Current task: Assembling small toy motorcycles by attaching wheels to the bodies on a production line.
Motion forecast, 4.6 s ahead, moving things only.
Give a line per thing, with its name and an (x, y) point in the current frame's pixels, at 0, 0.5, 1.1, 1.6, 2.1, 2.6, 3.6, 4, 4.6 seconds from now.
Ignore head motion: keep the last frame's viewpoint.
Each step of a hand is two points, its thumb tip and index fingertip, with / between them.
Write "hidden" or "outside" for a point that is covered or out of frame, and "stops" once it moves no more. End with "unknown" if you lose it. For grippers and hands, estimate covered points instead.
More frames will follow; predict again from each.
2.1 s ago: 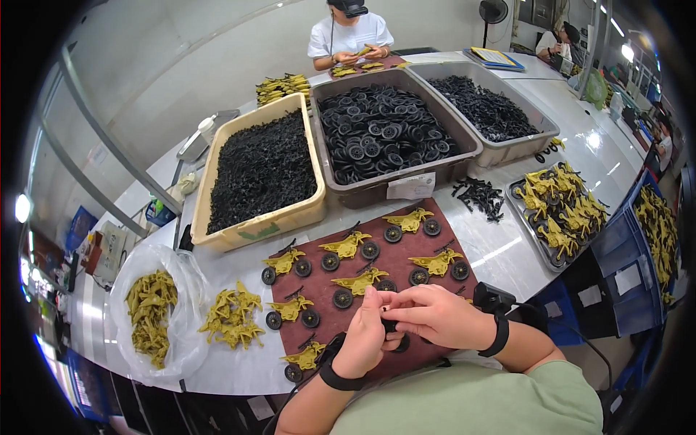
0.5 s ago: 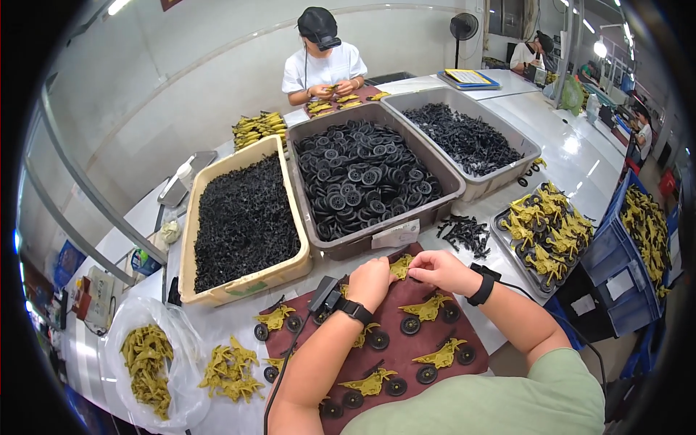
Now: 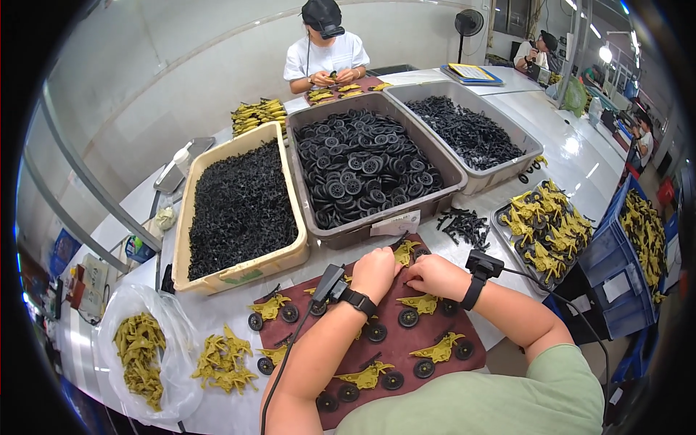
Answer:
yellow toy motorcycle: (326, 286) (326, 286) (326, 286) (326, 286) (326, 286) (326, 286) (341, 284) stops
left hand: (399, 266)/(385, 259) (400, 264)/(389, 256) (403, 260)/(390, 254) (383, 227)/(393, 246) (354, 249)/(377, 274) (341, 258)/(359, 274) (333, 286)/(326, 284) (336, 282)/(329, 281) (339, 280)/(335, 278)
right hand: (411, 285)/(410, 281) (413, 266)/(418, 267) (409, 266)/(412, 265) (404, 242)/(399, 236) (369, 275)/(365, 273) (359, 276)/(356, 270) (354, 284)/(353, 280) (352, 293)/(356, 293) (352, 295)/(358, 292)

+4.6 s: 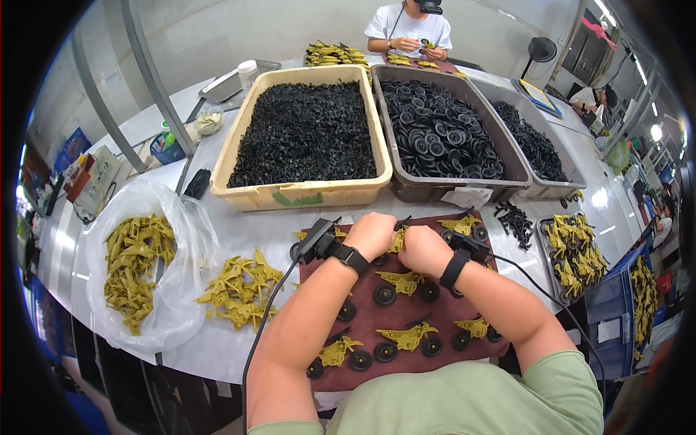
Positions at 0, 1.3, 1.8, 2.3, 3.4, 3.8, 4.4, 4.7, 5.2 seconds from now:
left hand: (392, 234)/(388, 232) (341, 202)/(354, 220) (322, 240)/(317, 235) (316, 234)/(312, 232) stops
right hand: (405, 253)/(409, 251) (363, 219)/(364, 214) (341, 248)/(337, 241) (341, 243)/(338, 239) (338, 250)/(339, 251) (328, 254)/(329, 253) (359, 226)/(362, 227) (355, 235)/(358, 235) (337, 247)/(344, 248)

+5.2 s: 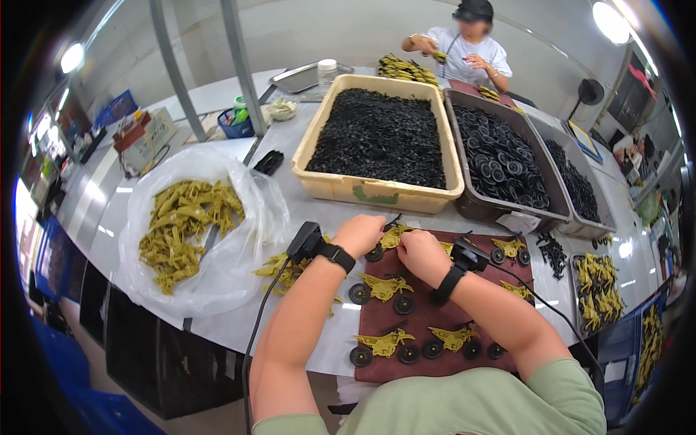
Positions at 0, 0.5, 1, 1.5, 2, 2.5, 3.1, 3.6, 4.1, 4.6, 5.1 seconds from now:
left hand: (382, 233)/(378, 231) (385, 232)/(382, 230) (392, 213)/(379, 221) (381, 210)/(398, 238) (381, 228)/(391, 249) (384, 228)/(390, 247) (382, 234)/(383, 257) (382, 280)/(374, 275) stops
right hand: (400, 247)/(405, 249) (401, 249)/(405, 251) (400, 231)/(404, 231) (390, 242)/(388, 243) (391, 248)/(391, 246) (394, 242)/(394, 239) (395, 252)/(397, 245) (396, 286)/(398, 283) (395, 299)/(401, 298) (392, 303)/(393, 300) (386, 305)/(391, 303)

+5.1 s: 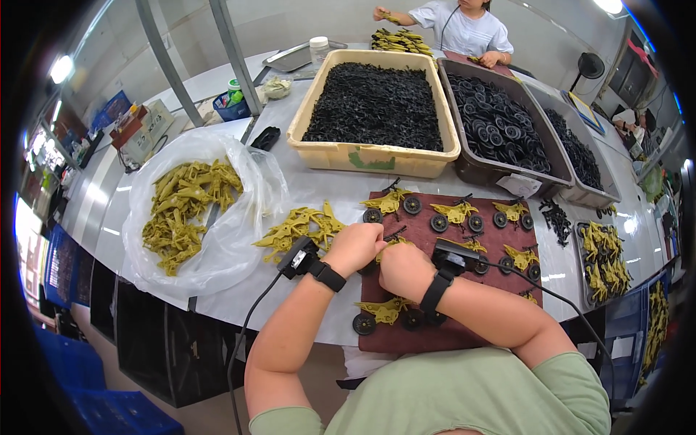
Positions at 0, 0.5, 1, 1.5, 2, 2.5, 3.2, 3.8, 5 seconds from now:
yellow toy motorcycle: hidden hidden hidden (495, 247) (495, 247) (485, 250) (477, 251) (470, 252) (467, 248)
left hand: (384, 244)/(376, 242) (382, 244)/(373, 242) (381, 243)/(371, 242) (417, 207)/(430, 242) (458, 220)/(454, 239) (452, 243)/(446, 237) (448, 247)/(438, 243) (450, 247)/(441, 243) (464, 234)/(449, 233)
right hand: (387, 271)/(393, 270) (400, 251)/(410, 256) (394, 271)/(395, 271) (419, 256)/(414, 245) (471, 235)/(463, 232) (476, 251)/(478, 247) (468, 266)/(465, 260) (467, 272)/(465, 269) (484, 260)/(485, 258)

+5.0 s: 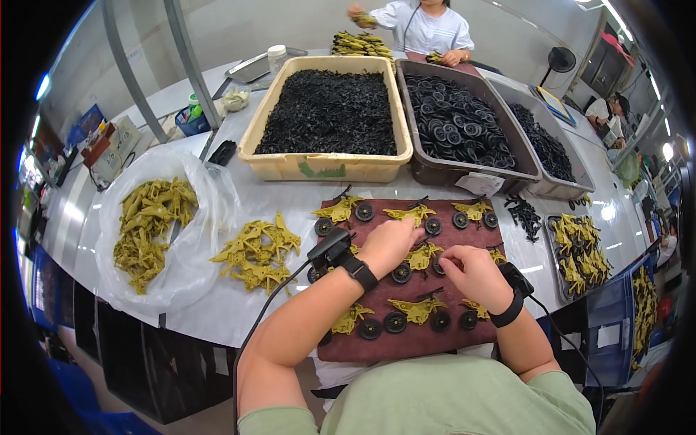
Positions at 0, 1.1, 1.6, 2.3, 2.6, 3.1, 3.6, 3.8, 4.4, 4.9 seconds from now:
yellow toy motorcycle: (496, 258) (480, 261) (480, 259) (482, 259) stops
left hand: (422, 237)/(408, 237) (477, 247)/(468, 247) (469, 256)/(463, 250) (470, 254)/(467, 252) (471, 256)/(468, 251) (483, 243)/(472, 243) (482, 282)/(472, 305) (474, 287)/(474, 307) (476, 298)/(469, 302) (472, 303)/(466, 299)
right hand: (443, 264)/(445, 261) (498, 254)/(495, 253) (485, 272)/(487, 272) (487, 275)/(490, 274) (486, 275)/(489, 276) (486, 273)/(493, 270) (469, 319)/(470, 309) (467, 321)/(466, 311) (492, 310)/(491, 308) (482, 328)/(486, 326)

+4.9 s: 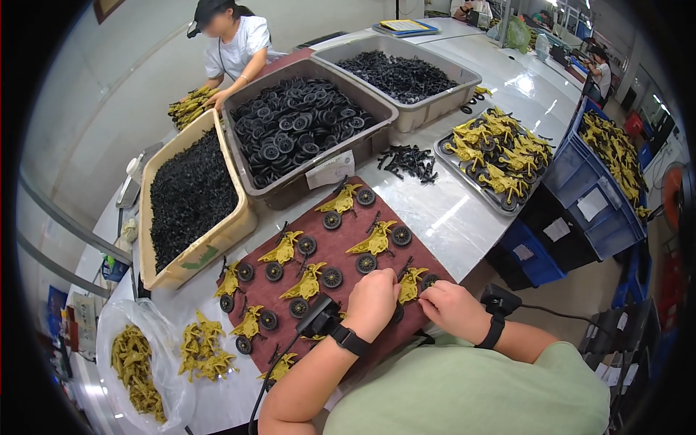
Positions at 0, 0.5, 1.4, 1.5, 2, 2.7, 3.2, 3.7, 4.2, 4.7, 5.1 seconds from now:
left hand: (398, 286)/(389, 286) (399, 286)/(391, 285) (401, 283)/(392, 283) (401, 282)/(393, 283) (357, 257)/(385, 285) (326, 302)/(356, 324) (334, 318)/(325, 317) (335, 323)/(328, 322) (337, 320)/(331, 323) (336, 316)/(325, 322) (291, 311)/(320, 326)
right hand: (422, 305)/(425, 301) (421, 305)/(428, 303) (422, 300)/(427, 298) (421, 297)/(429, 299) (387, 297)/(379, 284) (351, 322)/(353, 312) (358, 334)/(355, 327) (360, 342)/(366, 338) (365, 344)/(369, 342) (359, 351)/(375, 343) (315, 352)/(306, 343)

